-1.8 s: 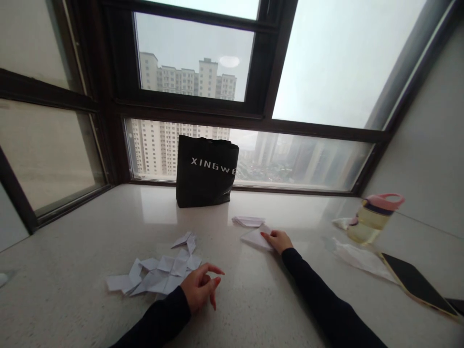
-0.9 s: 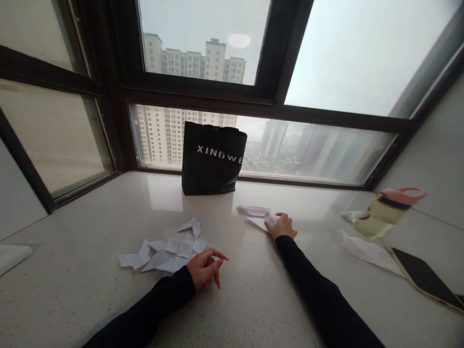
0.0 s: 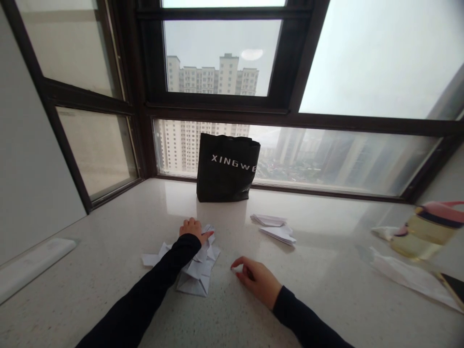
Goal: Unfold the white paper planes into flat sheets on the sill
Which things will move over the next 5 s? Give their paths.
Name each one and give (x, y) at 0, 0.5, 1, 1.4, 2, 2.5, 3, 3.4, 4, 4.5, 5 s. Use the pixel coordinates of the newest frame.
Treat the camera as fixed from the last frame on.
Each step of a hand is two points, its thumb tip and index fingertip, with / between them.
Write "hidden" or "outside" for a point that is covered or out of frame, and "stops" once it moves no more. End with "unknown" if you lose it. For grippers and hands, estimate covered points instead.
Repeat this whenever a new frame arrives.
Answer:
white winged origami piece: (207, 233) (235, 262) (238, 252) (237, 252) (237, 253) (236, 253) (241, 255) hidden hidden hidden hidden
white winged origami piece: (166, 252) (166, 252) (166, 252) (166, 252) (166, 252) (182, 216) (241, 267) (243, 251) (240, 259) stops
left hand: (211, 233)/(203, 229) (229, 259)/(228, 261) (193, 247)/(186, 240) (193, 240)/(195, 237) (184, 238)/(181, 231) (181, 220)/(177, 215) (235, 276)/(241, 249) (236, 256)/(226, 233) (233, 272)/(236, 261) (231, 269)/(236, 263) (233, 266)/(235, 264)
right hand: (241, 274)/(234, 269) (248, 252)/(233, 253) (243, 258)/(243, 260) (244, 258)/(245, 262) (243, 257)/(243, 263) (242, 257)/(241, 263) (246, 253)/(240, 270) (247, 252)/(248, 262) (242, 266)/(242, 252) (246, 261)/(245, 260) (244, 262)/(249, 264)

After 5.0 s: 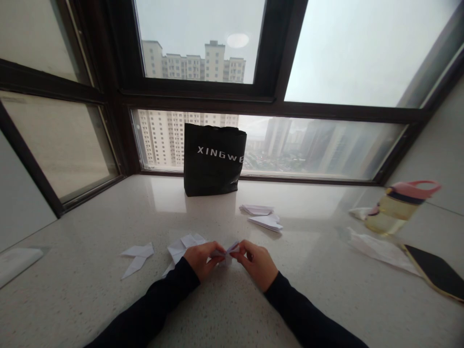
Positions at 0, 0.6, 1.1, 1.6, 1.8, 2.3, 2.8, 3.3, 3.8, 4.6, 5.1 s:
white winged origami piece: (138, 257) (138, 257) (141, 255) (229, 248) (223, 248) (231, 252) (227, 263) (230, 251) (231, 251) (267, 238) (264, 238)
square folded white paper: (178, 251) (178, 251) (178, 251) (178, 251) (178, 251) (178, 251) (178, 251) (178, 251) (178, 251) (184, 252) (187, 252)
left hand: (221, 259)/(224, 256) (209, 238)/(211, 230) (145, 250)/(141, 244) (224, 253)/(227, 238) (218, 246)/(222, 242) (225, 260)/(238, 242) (227, 259)/(238, 246) (224, 260)/(226, 245) (220, 260)/(226, 256) (198, 232)/(205, 227) (189, 238)/(181, 237)
right hand: (233, 254)/(237, 255) (234, 258)/(237, 259) (234, 259)/(238, 260) (236, 256)/(236, 256) (236, 253)/(239, 257) (233, 262)/(237, 269) (230, 271)/(237, 271) (230, 261)/(233, 258) (230, 261)/(232, 256) (272, 246)/(276, 248) (270, 244)/(271, 239)

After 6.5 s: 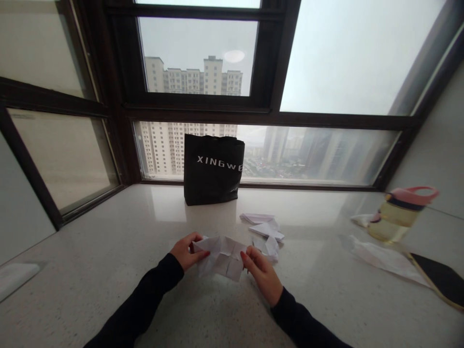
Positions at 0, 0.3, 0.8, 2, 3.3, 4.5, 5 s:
square folded white paper: (231, 259) (237, 252) (233, 252) (231, 261) (230, 266) (229, 269) (230, 265)
square folded white paper: (207, 252) (210, 244) (219, 249) hidden hidden hidden hidden
square folded white paper: (200, 257) (200, 257) (200, 257) (200, 257) (213, 250) hidden hidden
left hand: (208, 254)/(203, 250) (206, 248)/(212, 243) (216, 257)/(225, 251) (224, 262)/(226, 245) (215, 249)/(211, 233) (226, 270)/(227, 256) (228, 269)/(227, 261)
right hand: (243, 254)/(246, 266) (252, 248)/(253, 262) (245, 251)/(247, 261) (236, 261)/(238, 265) (235, 265)/(232, 266) (232, 267)/(228, 269) (233, 266)/(236, 251)

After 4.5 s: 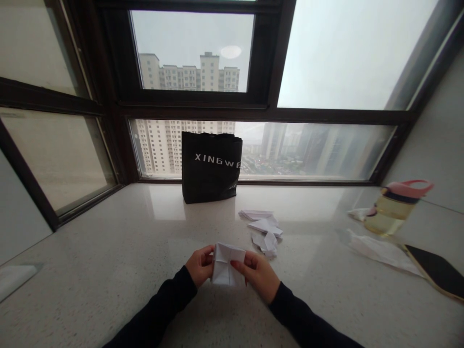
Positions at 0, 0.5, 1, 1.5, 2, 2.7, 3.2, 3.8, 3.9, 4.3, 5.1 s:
square folded white paper: (228, 266) (229, 261) (228, 269) (284, 280) (281, 275) stops
left hand: (226, 266)/(226, 253) (228, 266)/(227, 258) (226, 266)/(225, 265) (214, 255)/(221, 255) (215, 257)/(218, 243) (222, 272)/(228, 257) (221, 271)/(227, 259) unknown
right hand: (232, 264)/(227, 266) (233, 262)/(235, 248) (234, 265)/(240, 272) (288, 280)/(301, 286) (291, 265)/(288, 244) (203, 275)/(201, 258) (200, 276)/(200, 258) (199, 276)/(200, 257) (200, 276)/(200, 257) (201, 276)/(201, 257) (203, 272)/(201, 256)

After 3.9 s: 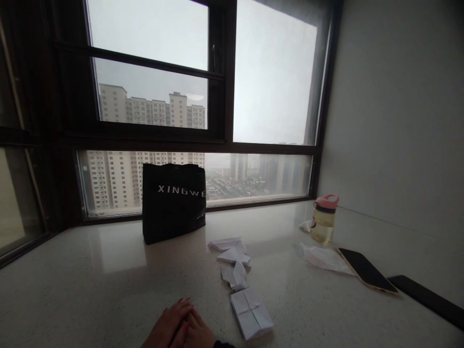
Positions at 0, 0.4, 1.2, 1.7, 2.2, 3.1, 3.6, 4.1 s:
right hand: outside/(160, 319) outside/(161, 320) (163, 343)/(161, 317) (162, 345)/(160, 318) (162, 346)/(161, 318) outside/(160, 320) outside/(161, 320) outside/(161, 319)

